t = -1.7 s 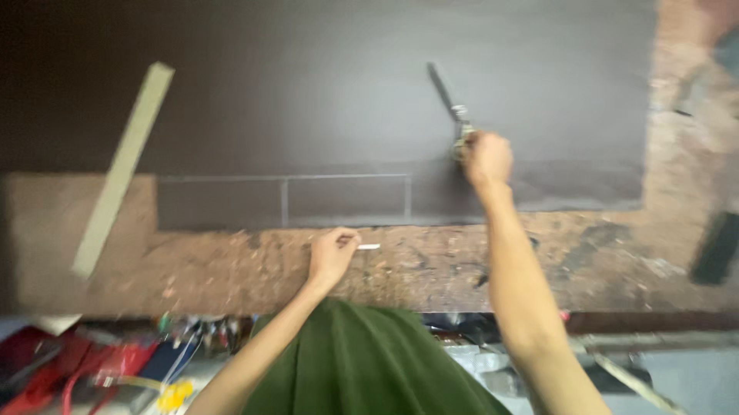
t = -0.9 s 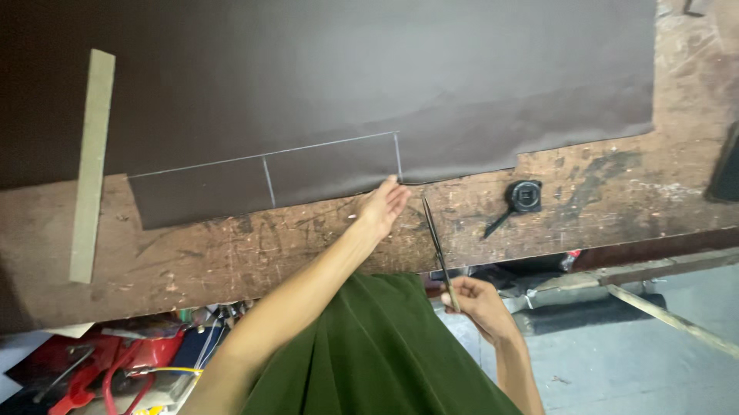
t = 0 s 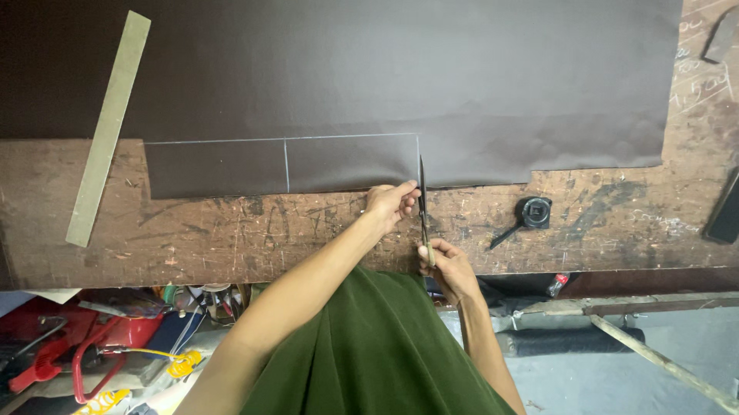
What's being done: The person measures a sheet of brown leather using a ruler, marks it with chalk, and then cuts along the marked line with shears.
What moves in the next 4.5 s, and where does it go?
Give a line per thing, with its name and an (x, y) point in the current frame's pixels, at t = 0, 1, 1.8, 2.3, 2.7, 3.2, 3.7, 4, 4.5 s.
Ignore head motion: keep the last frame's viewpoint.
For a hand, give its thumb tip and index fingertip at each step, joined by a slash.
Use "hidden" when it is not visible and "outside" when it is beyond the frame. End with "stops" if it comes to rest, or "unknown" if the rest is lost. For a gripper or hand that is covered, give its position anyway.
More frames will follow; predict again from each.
large metal shears with brass handles: (424, 217) (424, 213) (425, 213) (426, 210) (426, 200) (425, 193) stops
right hand: (422, 250)/(421, 248) (419, 245)/(419, 244) (419, 244)/(419, 243) (420, 241)/(419, 240) (420, 231)/(420, 231) (422, 225)/(421, 225) stops

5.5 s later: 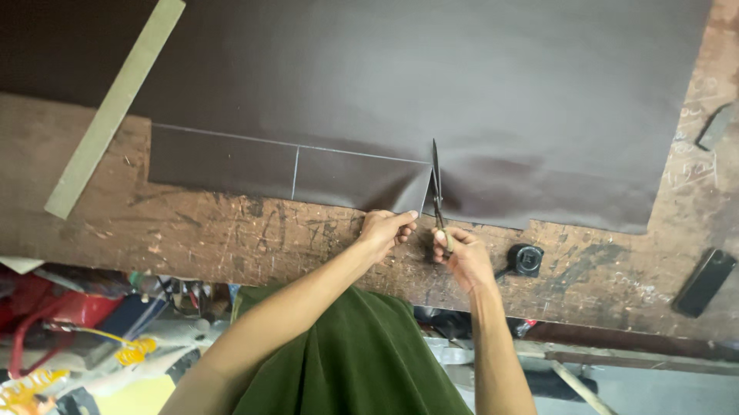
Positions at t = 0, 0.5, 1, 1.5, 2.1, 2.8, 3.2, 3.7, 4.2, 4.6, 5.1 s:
large metal shears with brass handles: (439, 199) (474, 172) (492, 159) (492, 157) (493, 157) (475, 155) (468, 157) (457, 153) (445, 151) (447, 149) (432, 146)
rectangular brown leather piece: (360, 181) (376, 168) (383, 170) stops
left hand: (414, 214)/(411, 222) (435, 204)/(431, 212) (440, 201)/(441, 209) (441, 204)/(441, 210) (442, 204)/(443, 210) (441, 204)/(442, 210) (441, 203)/(444, 209) (442, 204)/(444, 209) (447, 203)/(451, 213) (428, 212)/(412, 172) (427, 218)/(413, 172)
right hand: (439, 235)/(435, 233) (495, 206)/(491, 202) (528, 174)/(518, 169) (532, 171)/(523, 166) (534, 168)/(523, 164) (514, 169)/(506, 163) (505, 170)/(498, 164) (490, 167)/(485, 161) (478, 165)/(474, 159) (479, 162)/(473, 158) (465, 160)/(461, 153)

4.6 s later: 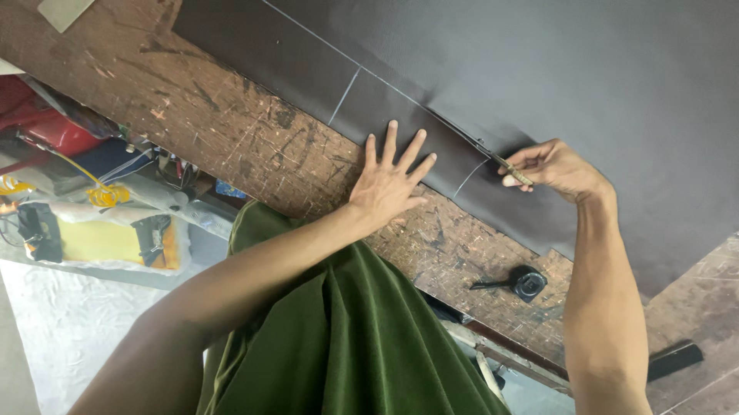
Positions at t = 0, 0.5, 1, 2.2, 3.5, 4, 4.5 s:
large metal shears with brass handles: (480, 146) (468, 135) (455, 124) (423, 95) (407, 83) (391, 70) (365, 50)
rectangular brown leather piece: (406, 138) (407, 134) (406, 137) (411, 128) (415, 130) (413, 125) (411, 117)
left hand: (426, 202)/(432, 152) (421, 207)/(433, 152) (420, 210)/(433, 150) (418, 210)/(435, 149) (374, 167)/(367, 102) stops
right hand: (505, 179)/(501, 170) (494, 169)/(492, 159) (482, 156)/(479, 149) (448, 129)/(449, 120) (432, 115)/(433, 105) (416, 103)/(419, 95) (394, 80)/(397, 74)

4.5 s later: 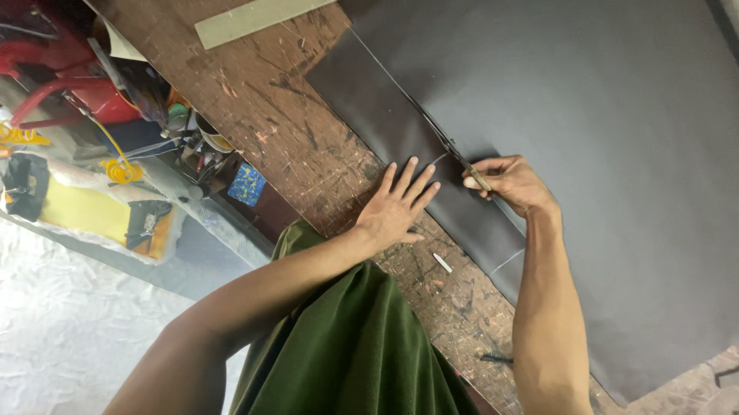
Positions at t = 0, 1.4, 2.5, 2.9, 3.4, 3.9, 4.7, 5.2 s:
large metal shears with brass handles: (448, 146) (426, 119) (397, 82) (388, 54) (447, 257) (409, 280) (414, 253) (417, 252)
rectangular brown leather piece: (471, 211) (430, 185) (419, 179) (429, 180) (533, 233) (595, 306) (612, 309) (612, 309)
rectangular brown leather piece: (378, 113) (378, 113) (370, 104) (376, 104) (385, 136) (404, 164) (401, 172) (398, 171)
left hand: (422, 239)/(436, 182) (411, 167)/(367, 95) (408, 168)/(368, 97) (412, 169)/(371, 97) (405, 174)/(403, 112) (430, 210)/(459, 188) (428, 222)/(466, 194) (428, 220)/(465, 189)
right hand: (466, 179)/(467, 173) (443, 153)/(444, 147) (412, 115)/(414, 110) (408, 100)/(407, 93) (434, 295)/(435, 287) (388, 309)/(388, 302) (388, 281)/(390, 272) (392, 282)/(393, 273)

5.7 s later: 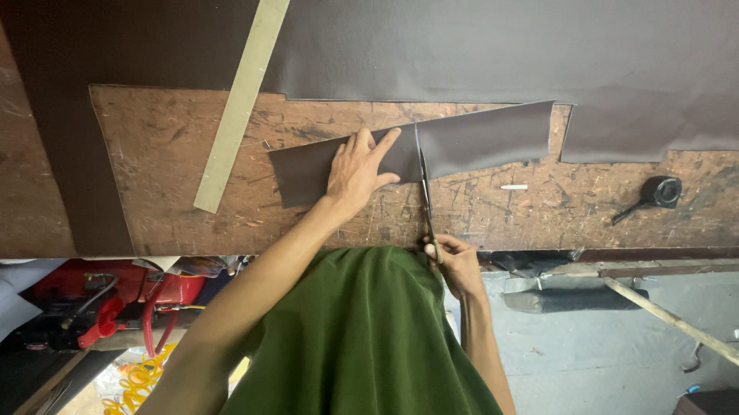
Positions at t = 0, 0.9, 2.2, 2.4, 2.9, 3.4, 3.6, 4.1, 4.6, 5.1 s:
large metal shears with brass handles: (426, 205) (424, 189) (550, 219) (554, 201) (510, 207) stops
white chalk stick: (515, 187) (515, 187) (515, 187) (515, 187) (515, 187) (470, 174) (465, 158) (433, 166) (425, 175) (430, 167)
rectangular brown leather piece: (485, 141) (485, 141) (485, 141) (485, 141) (485, 141) (385, 172) (393, 182) (402, 187) (398, 178) (398, 178)
rectangular brown leather piece: (346, 166) (345, 165) (328, 161) (311, 166) (257, 159) stops
left hand: (397, 180)/(396, 129) (396, 181)/(396, 129) (337, 166)/(329, 136) (315, 174)/(307, 147) (307, 169)/(292, 143) (371, 149)/(373, 142) (379, 206)/(370, 201) (399, 189)/(423, 144) (401, 190)/(422, 140) (399, 191)/(425, 146)
right hand: (427, 247)/(426, 239) (422, 230)/(421, 224) (525, 240)/(538, 245) (528, 223)/(541, 224) (466, 215)/(471, 196) (460, 186)/(460, 183) (456, 169)/(458, 167) (422, 172)/(422, 165) stops

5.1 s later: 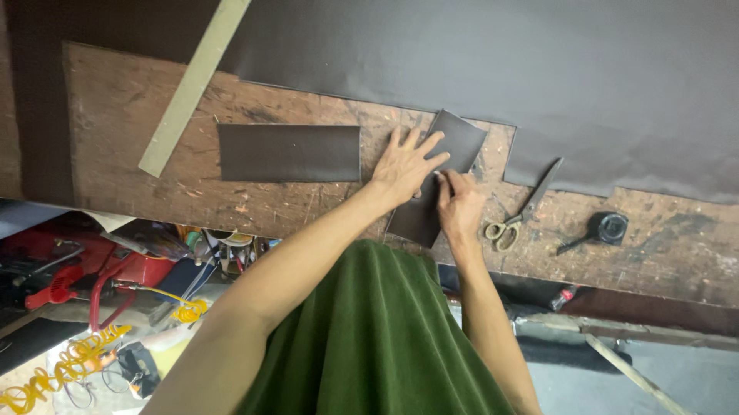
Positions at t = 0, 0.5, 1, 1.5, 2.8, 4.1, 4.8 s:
white chalk stick: (440, 176) (444, 180) (449, 170) (448, 177) (454, 182) (345, 157) (346, 169)
rectangular brown leather piece: (290, 153) (290, 153) (290, 153) (290, 153) (290, 153) (340, 175) (346, 171)
left hand: (416, 196)/(445, 154) (412, 187)/(445, 156) (410, 189)/(444, 155) (411, 186)/(443, 154) (405, 177)/(409, 147) (344, 190)/(335, 130) (343, 188)/(339, 127)
right hand: (443, 178)/(445, 175) (447, 175)/(448, 172) (449, 174)/(451, 170) (451, 177)/(452, 171) (452, 185)/(455, 181) (343, 159)/(342, 152) (347, 165)/(345, 160)

